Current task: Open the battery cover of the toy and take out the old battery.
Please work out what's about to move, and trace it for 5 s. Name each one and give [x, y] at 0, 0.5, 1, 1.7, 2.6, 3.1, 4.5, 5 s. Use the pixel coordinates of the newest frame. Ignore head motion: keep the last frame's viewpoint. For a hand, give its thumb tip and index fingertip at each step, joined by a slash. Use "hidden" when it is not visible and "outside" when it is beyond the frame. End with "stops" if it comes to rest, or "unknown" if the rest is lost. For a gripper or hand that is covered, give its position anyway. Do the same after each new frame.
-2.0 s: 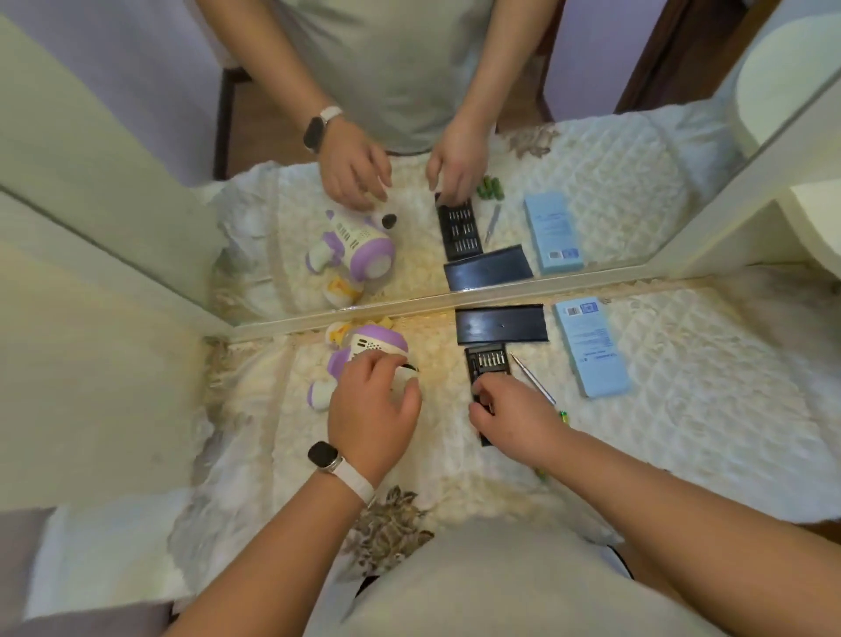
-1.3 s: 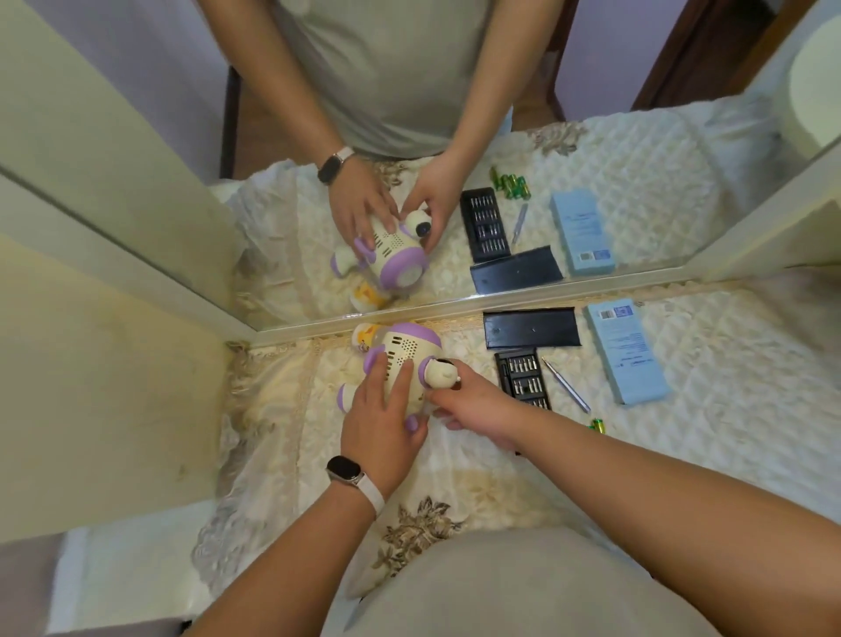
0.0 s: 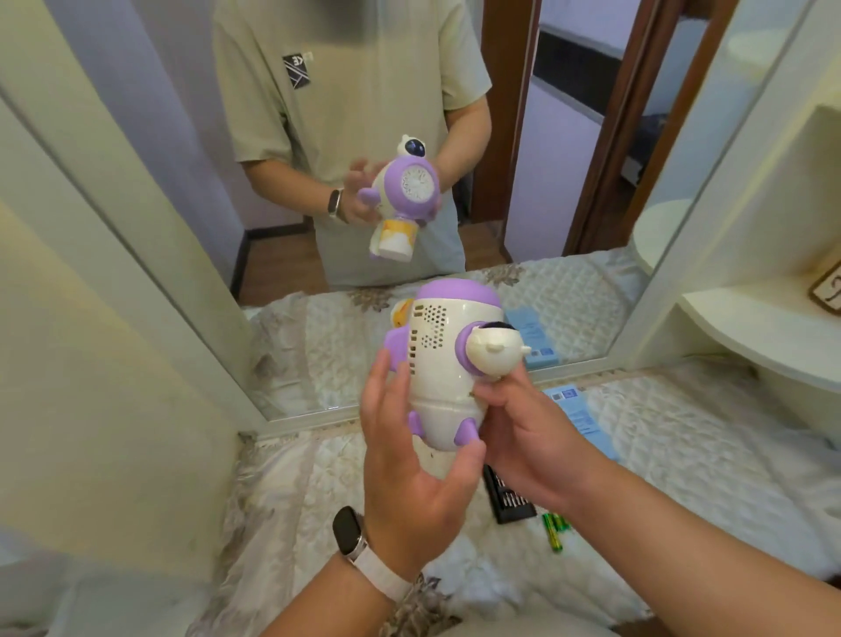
white and purple toy bubble gun: [447, 357] [447, 361] [446, 360] [480, 377] [457, 388] [428, 389] [376, 410] [375, 419]
small white battery cover with purple fin: [468, 428] [469, 447] [477, 435] [503, 444] [482, 446] [458, 437] [456, 425] [458, 446]
left hand: [472, 430]/[410, 353] [452, 393]/[400, 333] [458, 397]/[401, 334] [477, 413]/[444, 357] [462, 420]/[429, 371] [443, 404]/[375, 365] [391, 421]/[347, 394] [387, 436]/[353, 408]
right hand: [466, 392]/[450, 335] [454, 395]/[454, 318] [460, 398]/[455, 312] [490, 406]/[483, 343] [470, 402]/[449, 360] [451, 419]/[454, 362] [457, 424]/[455, 429] [462, 441]/[475, 454]

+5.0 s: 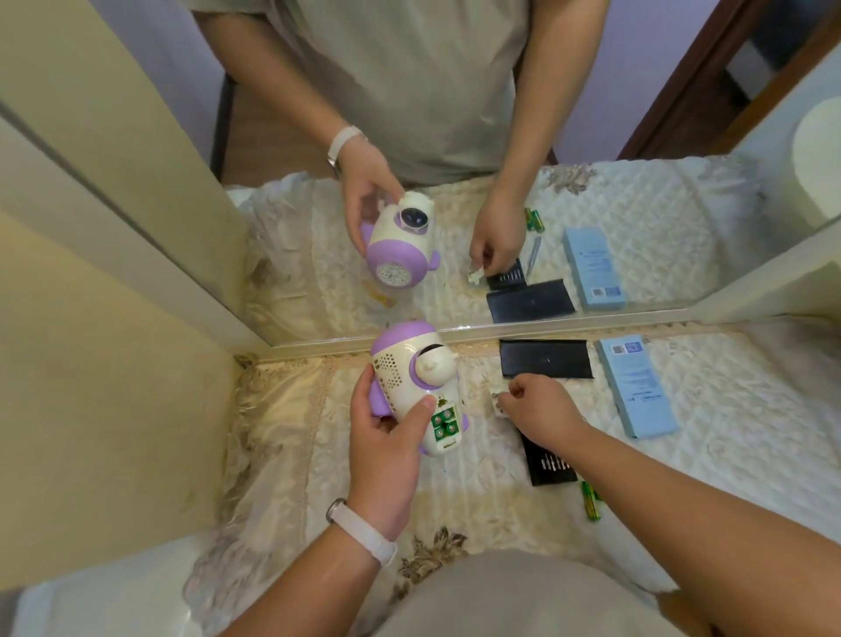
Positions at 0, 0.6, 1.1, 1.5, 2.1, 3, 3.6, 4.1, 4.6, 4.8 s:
white and purple toy bubble gun: [414, 381] [435, 383] [562, 396] [670, 376] [671, 338] [690, 274] [616, 338] [463, 392] [439, 393] [438, 400]
bunch of green batteries: [444, 423] [460, 430] [610, 479] [753, 463] [768, 409] [673, 374] [660, 392] [634, 408] [590, 412] [581, 414]
left hand: [428, 402]/[384, 360] [443, 401]/[403, 359] [637, 459]/[549, 359] [777, 518]/[762, 375] [801, 456]/[775, 330] [708, 375]/[778, 280] [691, 417]/[645, 317] [523, 441]/[461, 390] [486, 441]/[432, 396] [484, 449]/[432, 405]
right hand: [505, 396]/[518, 411] [526, 395]/[517, 395] [618, 403]/[573, 398] [757, 361]/[656, 365] [747, 325]/[669, 335] [666, 335]/[642, 336] [647, 371]/[629, 378] [612, 391]/[614, 396] [570, 396]/[568, 398] [563, 398]/[566, 400]

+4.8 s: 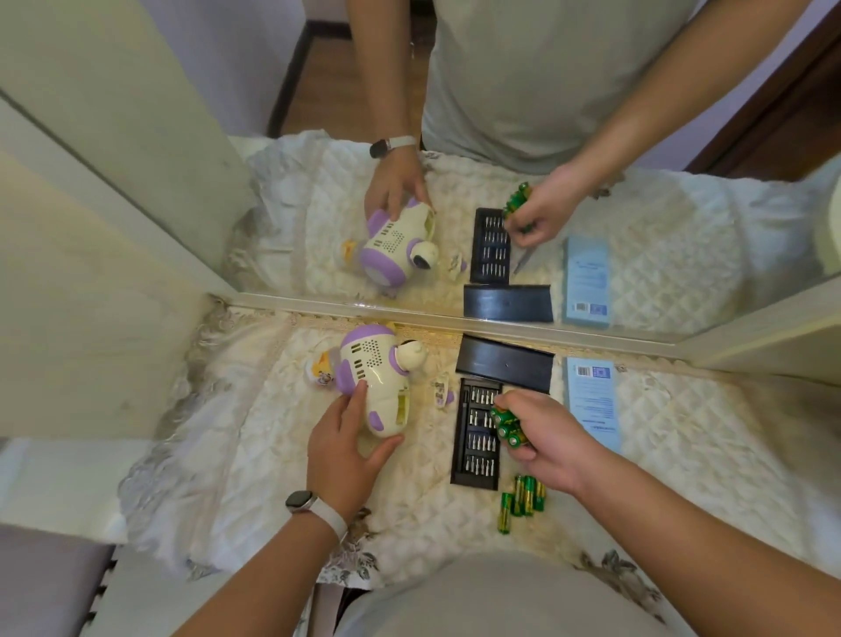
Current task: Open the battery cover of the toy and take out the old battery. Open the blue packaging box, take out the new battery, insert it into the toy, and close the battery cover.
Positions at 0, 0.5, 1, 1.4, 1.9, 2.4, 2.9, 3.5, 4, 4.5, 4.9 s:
bunch of green batteries: [507, 426] [571, 472] [697, 512] [712, 464] [707, 460] [744, 530] [718, 557] [738, 527] [770, 551] [745, 485] [732, 487]
light blue packaging box: [594, 402] [594, 402] [594, 402] [596, 421] [626, 401] [663, 473] [656, 496] [647, 475] [655, 480] [650, 479] [667, 490]
left hand: [399, 434]/[362, 380] [416, 484]/[412, 444] [627, 434]/[608, 384] [642, 394]/[594, 363] [659, 412]/[628, 340] [677, 514]/[681, 419] [679, 540]/[677, 433] [646, 518]/[669, 405] [645, 514]/[683, 411] [670, 528]/[688, 434] [690, 540]/[709, 443]
right hand: [494, 405]/[496, 407] [560, 444]/[570, 450] [687, 480]/[694, 488] [700, 434]/[714, 444] [691, 422]/[694, 431] [718, 477]/[707, 473] [693, 497]/[699, 484] [679, 483]/[693, 484] [697, 498]/[724, 508] [714, 422]/[736, 443] [708, 430]/[717, 447]

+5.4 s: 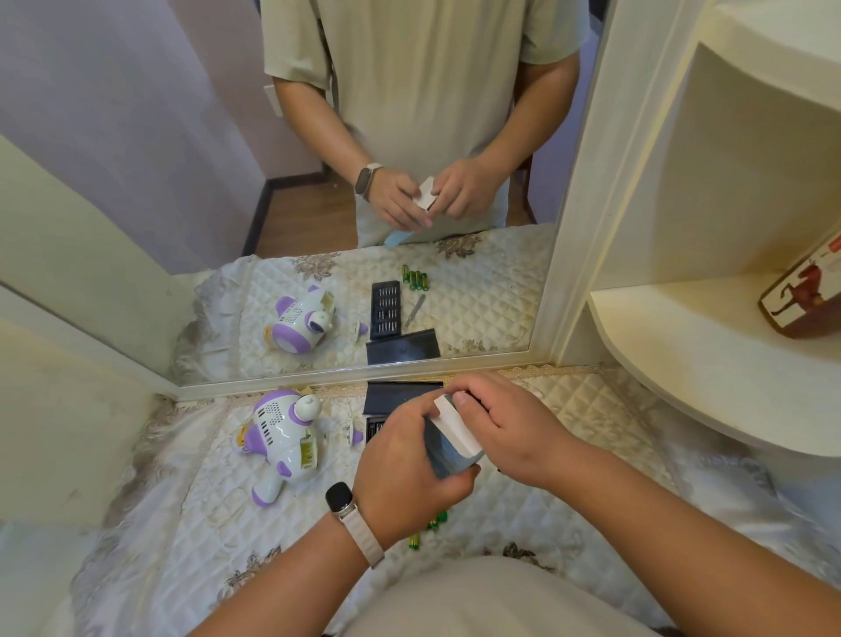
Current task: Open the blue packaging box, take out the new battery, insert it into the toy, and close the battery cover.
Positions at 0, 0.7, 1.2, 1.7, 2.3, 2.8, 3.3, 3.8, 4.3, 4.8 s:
light blue packaging box: [451, 440] [446, 441] [444, 442] [447, 427] [451, 431] [457, 432] [463, 429] [469, 422] [458, 441] [484, 427]
left hand: [477, 468]/[465, 404] [466, 472]/[438, 409] [465, 472]/[438, 405] [473, 455]/[436, 368] [473, 460]/[445, 381] [472, 460]/[455, 388] [470, 458]/[464, 392] [473, 450]/[474, 387] [484, 412]/[457, 375] [490, 399]/[462, 376]
right hand: [458, 393]/[441, 399] [479, 412]/[472, 398] [462, 424]/[451, 419] [455, 428]/[455, 404] [473, 408]/[461, 407] [478, 412]/[465, 414] [480, 407]/[472, 409] [487, 401]/[476, 398] [492, 401]/[478, 417] [497, 433]/[498, 412]

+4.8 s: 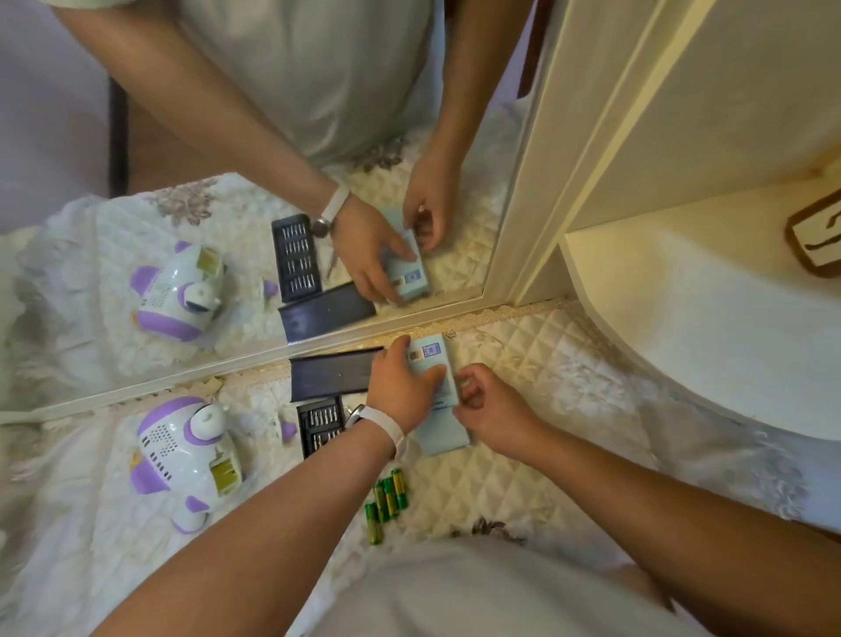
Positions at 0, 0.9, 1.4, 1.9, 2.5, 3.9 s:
green and gold AA battery: [373, 523] [373, 523] [371, 508] [340, 514] [295, 521] [189, 486]
green and gold AA battery: [401, 489] [401, 489] [399, 481] [395, 489] [301, 536] [187, 514]
left hand: [441, 365]/[405, 337] [365, 513]/[363, 506] [379, 526]/[364, 533] [345, 534]/[338, 533] [288, 559]/[284, 553] [161, 524]/[164, 494]
right hand: [453, 406]/[451, 379] [417, 496]/[409, 465] [393, 503]/[386, 462] [380, 504]/[375, 478] [277, 560]/[280, 542] [150, 536]/[155, 518]

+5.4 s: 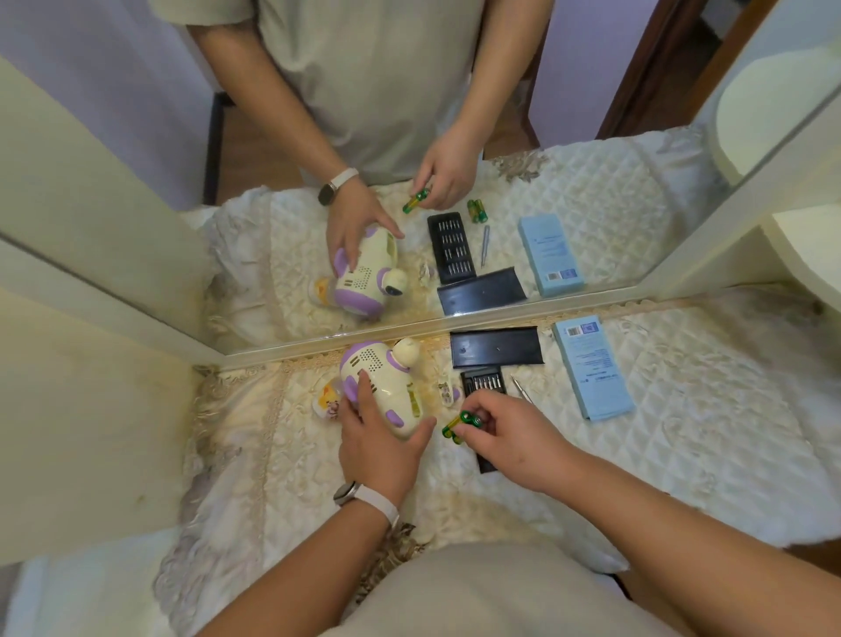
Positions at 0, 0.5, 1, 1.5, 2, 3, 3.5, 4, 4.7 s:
white and purple toy bubble gun: [382, 385] [370, 386] [378, 393] [368, 401] [358, 401] [487, 392] [517, 393] [492, 383] [392, 369]
green and gold AA battery: [453, 426] [436, 402] [385, 411] [359, 427] [344, 435] [487, 407] [523, 409] [496, 405] [384, 397]
green and gold AA battery: [465, 424] [449, 405] [404, 414] [378, 426] [356, 436] [498, 416] [531, 418] [508, 415] [401, 406]
green and gold AA battery: [554, 461] [554, 461] [554, 461] [554, 461] [554, 461] [554, 461] [552, 463] [567, 453] [443, 431]
left hand: [437, 421]/[363, 374] [405, 417]/[363, 375] [403, 457]/[358, 384] [386, 472]/[341, 386] [374, 477]/[336, 388] [502, 445]/[469, 370] [531, 451]/[512, 373] [519, 457]/[479, 367] [412, 458]/[350, 350]
right hand: [454, 426]/[459, 419] [437, 402]/[443, 396] [387, 417]/[388, 398] [344, 436]/[357, 401] [332, 453]/[366, 430] [558, 460]/[566, 434] [546, 477]/[543, 435] [557, 467]/[562, 443] [432, 452]/[430, 444]

